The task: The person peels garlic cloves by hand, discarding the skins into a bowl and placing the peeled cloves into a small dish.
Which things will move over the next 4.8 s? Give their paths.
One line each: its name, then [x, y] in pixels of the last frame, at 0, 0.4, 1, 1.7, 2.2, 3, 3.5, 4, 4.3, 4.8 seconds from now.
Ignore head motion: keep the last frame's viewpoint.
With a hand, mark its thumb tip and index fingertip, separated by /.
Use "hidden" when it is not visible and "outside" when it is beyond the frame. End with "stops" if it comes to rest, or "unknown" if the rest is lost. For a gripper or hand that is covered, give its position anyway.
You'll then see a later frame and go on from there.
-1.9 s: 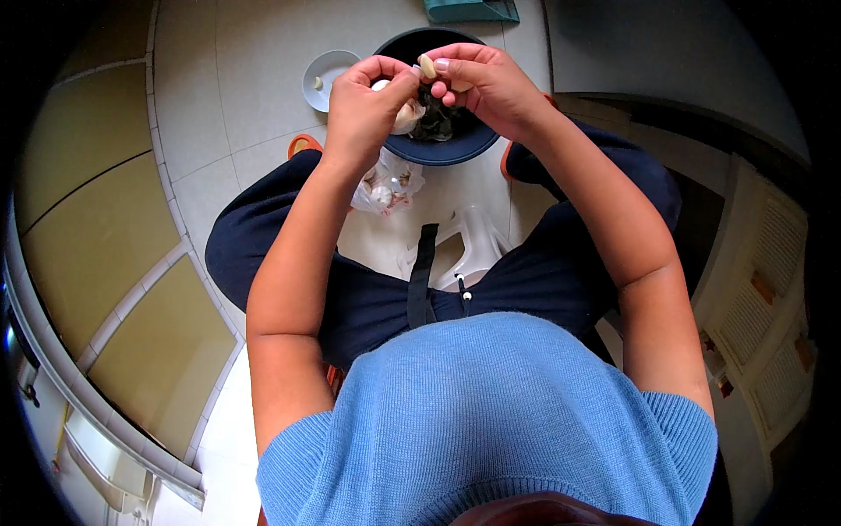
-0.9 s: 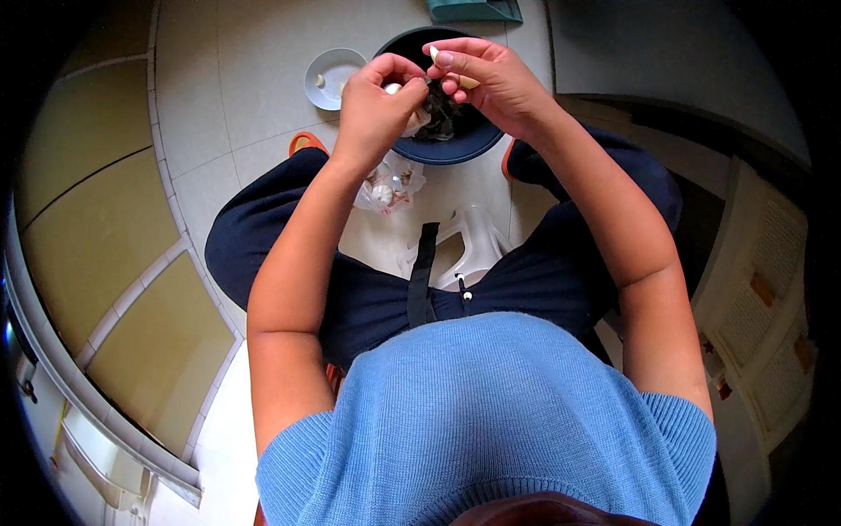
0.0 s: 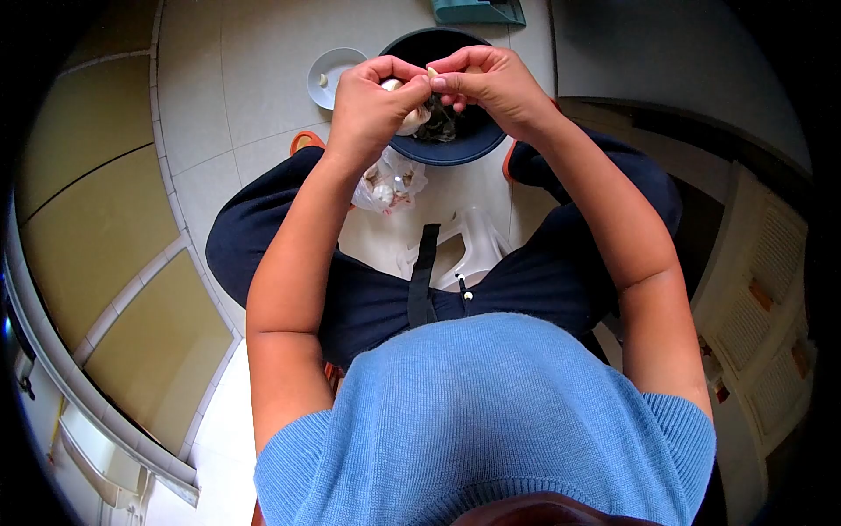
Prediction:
garlic bulb: [407, 109] [404, 111] [402, 111] [400, 111] [406, 109] [404, 109] [398, 104] [399, 104] [408, 111] [402, 84]
small garlic clove: [432, 72] [432, 69] [432, 72] [430, 74] [431, 77] [438, 63] [434, 63] [490, 46] hidden hidden
peeled garlic clove: hidden hidden hidden hidden hidden hidden [471, 88] [493, 59] [494, 58] [479, 88]
left hand: [430, 81]/[426, 80] [428, 75]/[425, 79] [426, 77]/[424, 79] [426, 81]/[421, 84] [429, 81]/[425, 83] [437, 77]/[433, 73] [419, 71]/[419, 72] [417, 82]/[410, 82] [422, 79]/[413, 84] [356, 31]/[402, 36]
right hand: [435, 82]/[430, 73] [437, 76]/[427, 71] [435, 80]/[427, 73] [431, 86]/[426, 79] [432, 82]/[429, 77] [444, 65]/[437, 63] [443, 65]/[427, 62] [490, 29]/[468, 29] [486, 32]/[468, 26] [450, 52]/[434, 56]

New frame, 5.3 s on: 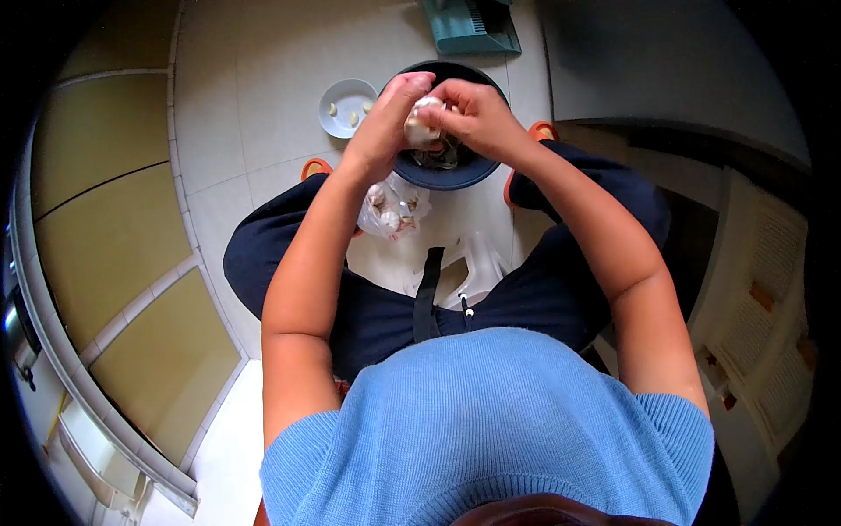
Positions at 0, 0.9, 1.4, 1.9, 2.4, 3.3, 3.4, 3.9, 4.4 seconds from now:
garlic bulb: [422, 124] [423, 109] [424, 109] [423, 120] [426, 117] [409, 123] [416, 126] [408, 126] [402, 126]
plump garlic clove: hidden hidden hidden hidden hidden [432, 89] [432, 96] [413, 84] [424, 94]
left hand: [418, 77]/[434, 80] [428, 118]/[420, 70] [430, 119]/[413, 70] [431, 128]/[424, 86] [435, 123]/[430, 89] [404, 89]/[429, 77] [411, 89]/[432, 82] [419, 88]/[415, 81] [424, 97]/[424, 95]
right hand: [424, 116]/[426, 111] [426, 104]/[424, 106] [428, 106]/[426, 106] [428, 114]/[441, 116] [439, 100]/[441, 110] [441, 69]/[435, 90] [435, 75]/[433, 92] [433, 82]/[430, 93] [433, 92]/[424, 102]

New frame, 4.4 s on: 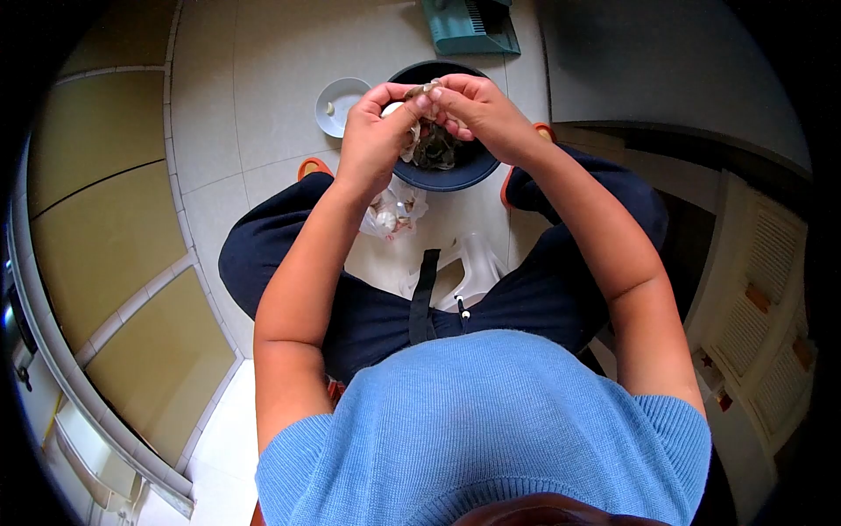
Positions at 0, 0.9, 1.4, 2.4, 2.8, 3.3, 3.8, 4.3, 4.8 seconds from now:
garlic bulb: [402, 128] [408, 116] [408, 117] [395, 122] [404, 124] [398, 124] [392, 119] [374, 120] [392, 120]
plump garlic clove: [424, 95] [443, 104] [426, 87] [394, 72] [424, 95] [433, 106] [431, 101] [437, 101] [438, 89]
left hand: [425, 98]/[425, 96] [445, 123]/[428, 78] [430, 100]/[430, 78] [392, 76]/[400, 60] [433, 102]/[432, 89] [425, 99]/[427, 94] [416, 91]/[417, 85] [370, 75]/[379, 78] [428, 100]/[425, 97]
right hand: [434, 93]/[425, 103] [448, 84]/[459, 99] [454, 72]/[457, 86] [439, 89]/[431, 96] [438, 100]/[435, 103] [440, 97]/[434, 107] [440, 89]/[433, 104] [438, 94]/[431, 102] [450, 77]/[422, 80]

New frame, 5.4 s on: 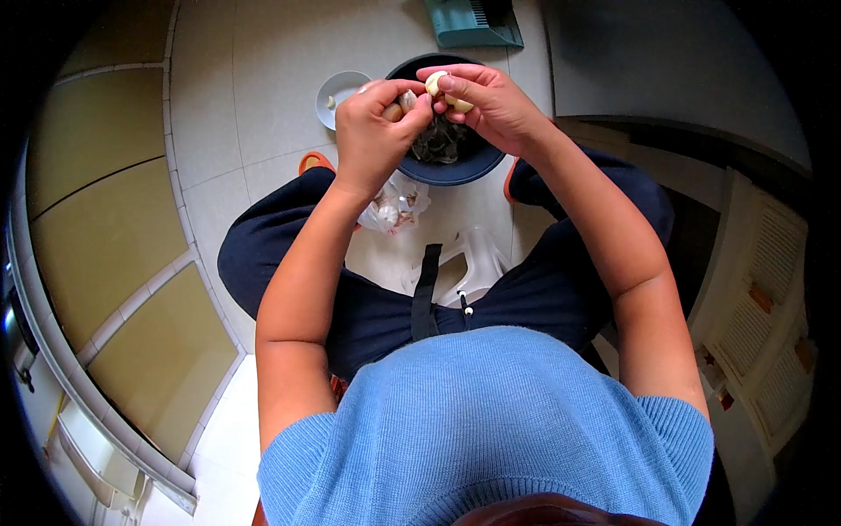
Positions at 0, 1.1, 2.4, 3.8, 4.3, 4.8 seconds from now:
peeled garlic clove: [461, 104] [461, 120] hidden [475, 88] [473, 89] [480, 83]
plump garlic clove: [436, 83] [432, 100] [432, 96] [437, 90] [436, 92] [446, 81]
left hand: [425, 99]/[421, 91] [407, 99]/[401, 97] [417, 93]/[420, 93] [426, 101]/[424, 83] [420, 96]/[414, 95] [417, 88]/[414, 94]
right hand: [442, 79]/[418, 76] [430, 101]/[421, 101] [433, 100]/[425, 86] [442, 93]/[431, 80] [443, 96]/[431, 85] [451, 83]/[440, 74]

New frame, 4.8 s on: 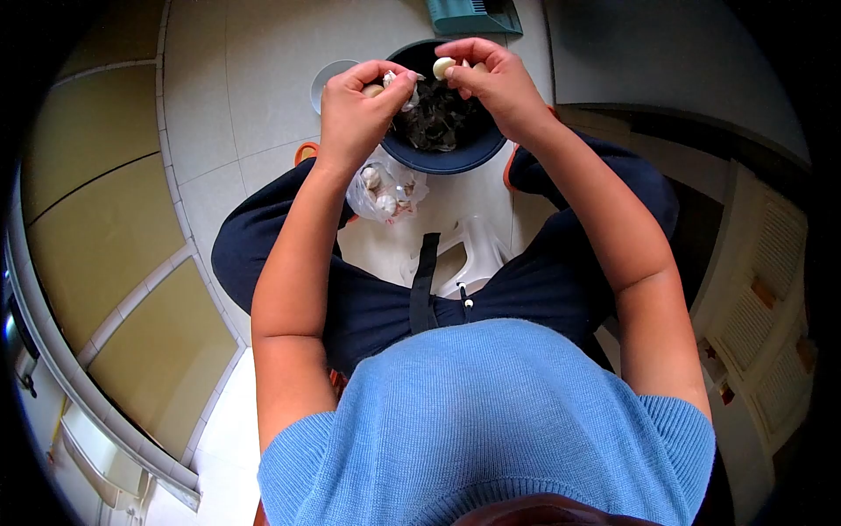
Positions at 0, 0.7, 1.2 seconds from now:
garlic bulb: [374, 93] [391, 97] [377, 90]
peeled garlic clove: [478, 68] [469, 92] [467, 99]
plump garlic clove: [443, 67] [433, 70] [425, 80]
right hand: [447, 68]/[437, 60] [441, 68]/[426, 67] [434, 77]/[422, 78]

